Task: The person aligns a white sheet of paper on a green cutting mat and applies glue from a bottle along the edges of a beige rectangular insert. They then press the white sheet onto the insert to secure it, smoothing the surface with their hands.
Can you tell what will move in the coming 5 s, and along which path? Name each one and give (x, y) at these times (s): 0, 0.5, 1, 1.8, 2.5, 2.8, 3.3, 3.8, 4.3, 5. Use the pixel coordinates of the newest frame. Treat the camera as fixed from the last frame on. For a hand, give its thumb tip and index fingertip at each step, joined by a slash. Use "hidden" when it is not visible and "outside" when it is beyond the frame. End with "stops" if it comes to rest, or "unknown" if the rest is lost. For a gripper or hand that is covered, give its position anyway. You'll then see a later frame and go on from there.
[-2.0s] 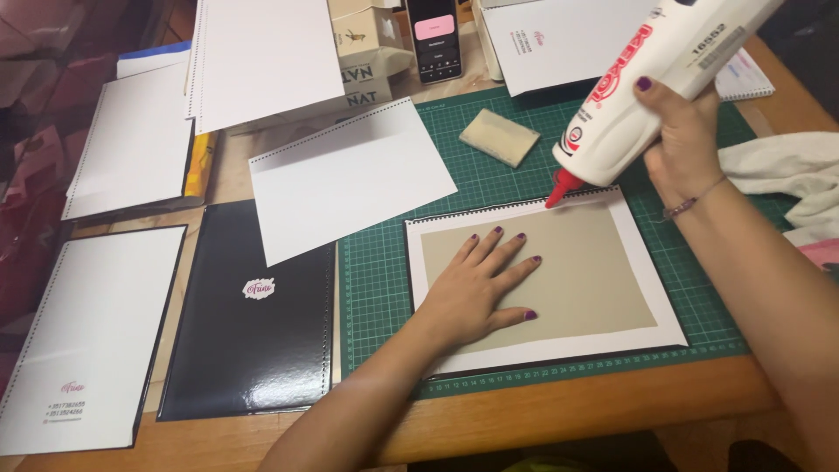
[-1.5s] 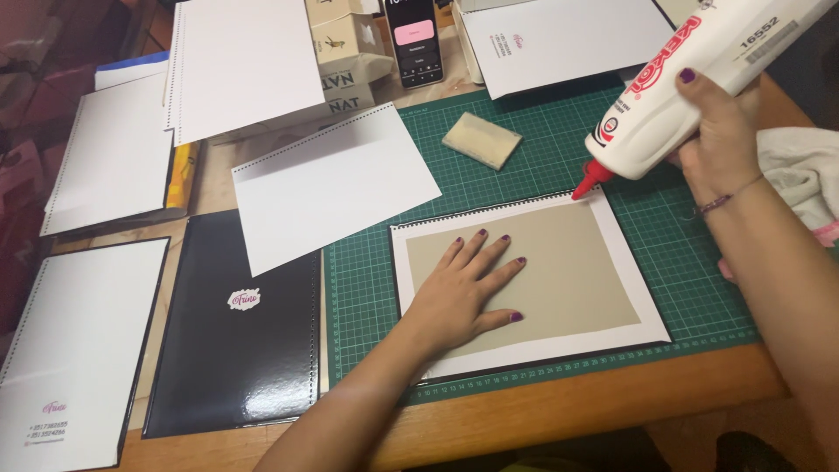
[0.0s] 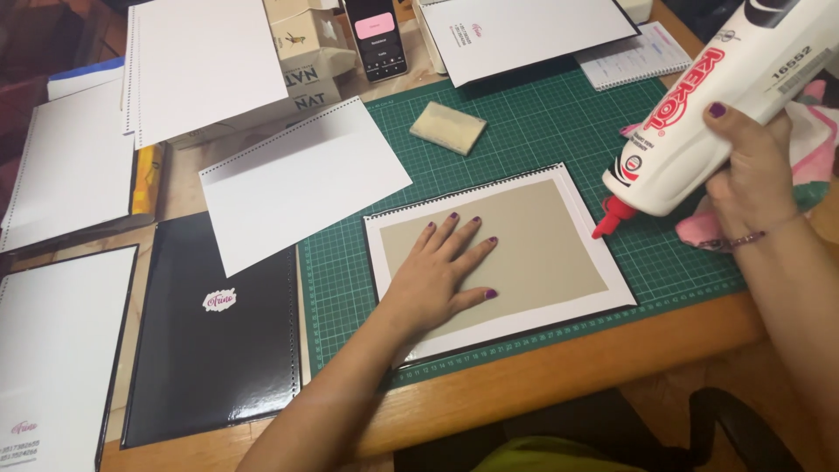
white glue bottle with red nozzle: (714, 98) (741, 125) (750, 145) (651, 154) (500, 185) (433, 204) (368, 224) (328, 232) (319, 225) (336, 144)
left hand: (492, 294)/(493, 240) (492, 294)/(494, 242) (493, 295)/(494, 243) (491, 283)/(491, 236) (522, 276)/(483, 229) (465, 287)/(431, 252) (405, 302)/(376, 276) (366, 306)/(340, 282) (350, 301)/(326, 274) (348, 229)/(339, 202)
right hand: (710, 109)/(730, 72) (732, 143)/(760, 97) (737, 166)/(768, 119) (632, 182)/(646, 132) (478, 221)/(484, 160) (413, 245)/(418, 183) (347, 265)/(348, 201) (302, 272)/(304, 217) (291, 259)/(293, 204) (329, 174)/(326, 139)

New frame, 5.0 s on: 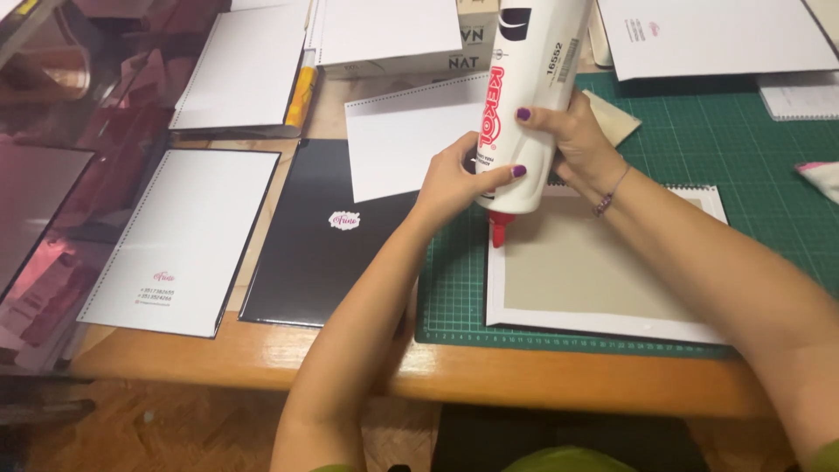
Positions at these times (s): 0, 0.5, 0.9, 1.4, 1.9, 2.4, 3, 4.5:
white glue bottle with red nozzle: (531, 89) (536, 56) (540, 51) (634, 73) (792, 155) (800, 163) outside (763, 43)
left hand: (517, 173)/(503, 149) (518, 131)/(508, 110) (522, 122)/(510, 95) (496, 144)/(504, 128) (591, 262)/(599, 251) (573, 274)/(611, 255) (588, 262)/(618, 251) (687, 87)/(653, 30)
right hand: (517, 115)/(515, 84) (521, 73)/(525, 42) (526, 66)/(535, 29) (653, 63)/(644, 36) (822, 150)/(786, 120) (802, 178)/(785, 133) outside (798, 94)/(787, 81)

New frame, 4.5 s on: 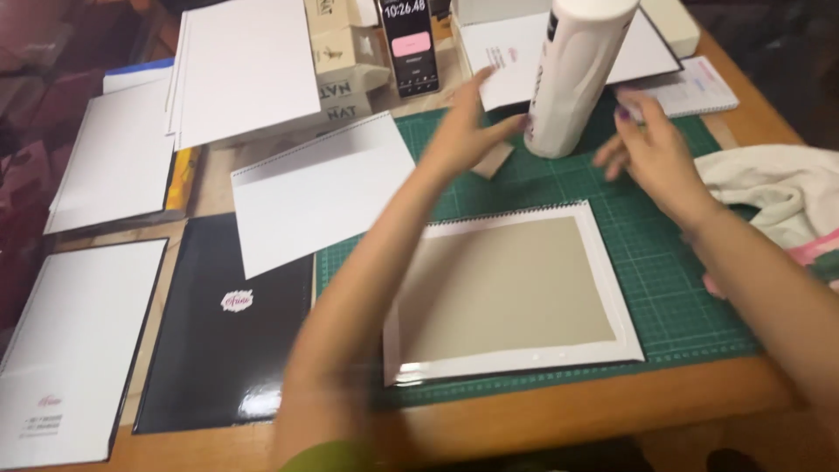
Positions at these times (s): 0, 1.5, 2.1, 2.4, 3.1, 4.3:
notebook cover with beige panel and white border: (506, 291) (506, 291) (437, 181) (410, 175) (418, 228) (419, 238)
left hand: (523, 120)/(489, 68) (332, 264)/(332, 226) (308, 242)/(356, 215) (371, 220)/(340, 206) (360, 237)/(333, 184) (360, 240)/(339, 184)
right hand: (618, 114)/(613, 99) (613, 227)/(606, 180) (566, 183)/(600, 132) (534, 206)/(575, 154) (527, 121)/(497, 96) (518, 146)/(496, 114)

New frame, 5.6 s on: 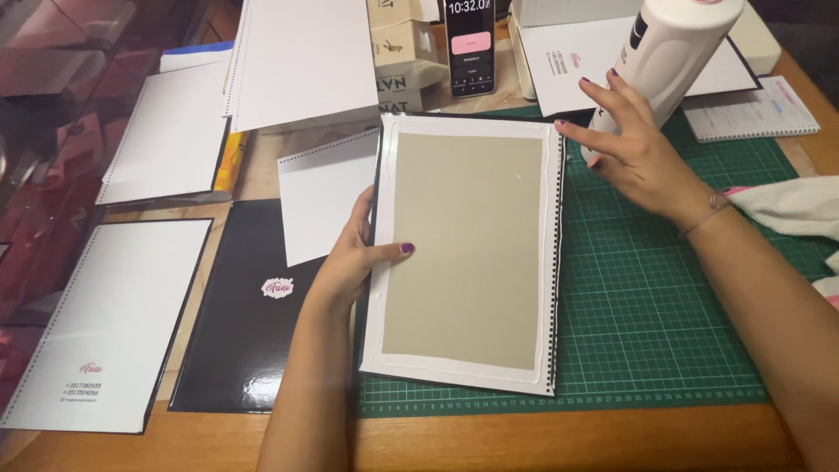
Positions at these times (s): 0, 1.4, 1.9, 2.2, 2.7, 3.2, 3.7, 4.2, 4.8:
notebook cover with beige panel and white border: (464, 249) (437, 215) (440, 214) (441, 215) (436, 207) (433, 207) (453, 217) (456, 232) (451, 231)
left hand: (409, 247)/(391, 184) (386, 229)/(350, 169) (388, 229)/(353, 172) (390, 229)/(353, 169) (384, 227)/(353, 172) (382, 225)/(346, 170) (391, 231)/(361, 169) (395, 241)/(371, 172) (390, 239)/(367, 169)
right hand: (594, 159)/(560, 132) (555, 229)/(526, 197) (568, 273)/(536, 235) (576, 297)/(541, 255) (588, 325)/(551, 288) (598, 350)/(557, 312) (622, 135)/(548, 119) (595, 59)/(523, 83) (563, 151)/(522, 133)

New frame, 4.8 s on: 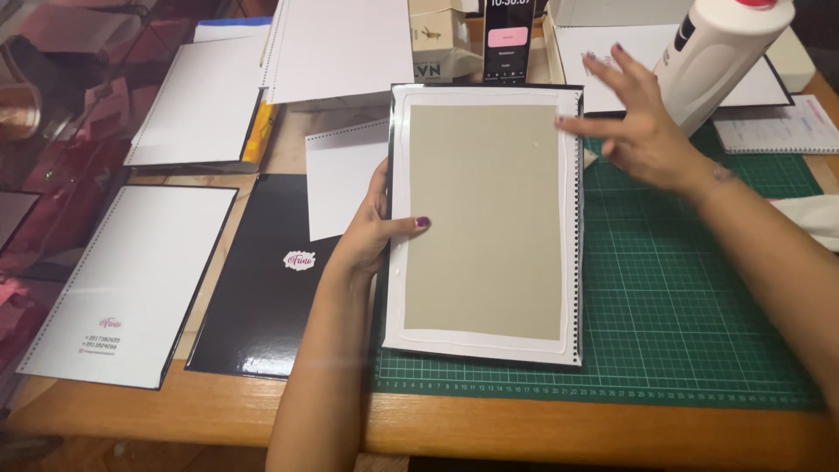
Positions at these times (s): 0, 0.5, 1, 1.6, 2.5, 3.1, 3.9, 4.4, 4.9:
notebook cover with beige panel and white border: (484, 220) (479, 203) (461, 185) (463, 188) (473, 195) (487, 209) (499, 223) (509, 219) (514, 220)
left hand: (425, 222)/(405, 153) (423, 217)/(395, 150) (409, 204)/(379, 144) (410, 208)/(379, 145) (415, 212)/(389, 150) (427, 221)/(408, 156) (440, 227)/(420, 159) (454, 226)/(430, 157) (460, 228)/(434, 159)
right hand: (607, 148)/(564, 129) (602, 277)/(555, 242) (622, 346)/(566, 292) (608, 364)/(552, 304) (609, 288)/(566, 226) (602, 242)/(564, 185) (601, 160)/(581, 109) (580, 155)/(565, 104) (538, 150)/(524, 92)

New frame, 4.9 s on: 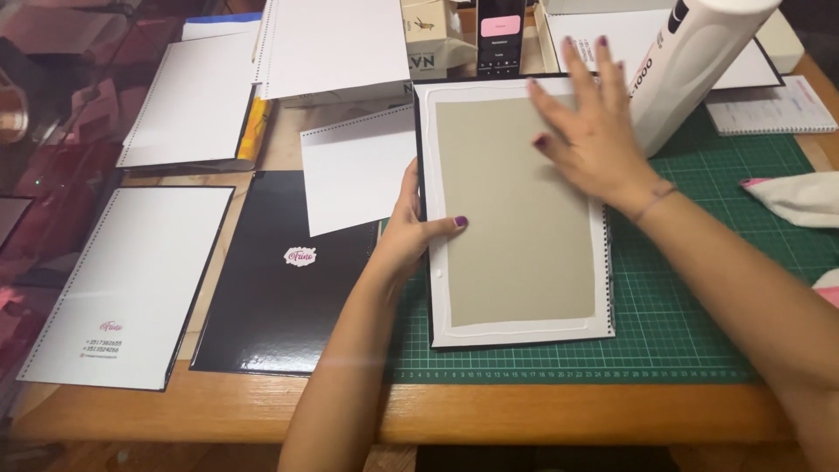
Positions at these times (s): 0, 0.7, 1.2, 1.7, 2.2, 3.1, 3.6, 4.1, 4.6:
notebook cover with beige panel and white border: (515, 210) (517, 209) (514, 208) (523, 215) (519, 216) (531, 236) (520, 228) (531, 249) (563, 187)
left hand: (462, 220)/(434, 152) (463, 219)/(435, 152) (462, 218)/(432, 151) (468, 223)/(439, 155) (466, 223)/(439, 154) (473, 235)/(457, 163) (466, 227)/(445, 162) (468, 242)/(462, 168) (452, 206)/(450, 179)
right hand: (537, 140)/(522, 84) (508, 138)/(507, 76) (474, 155)/(459, 107) (471, 140)/(451, 89) (458, 152)/(434, 118) (492, 180)/(453, 141) (533, 234)/(495, 198) (562, 168)/(531, 87) (672, 185)/(719, 116)

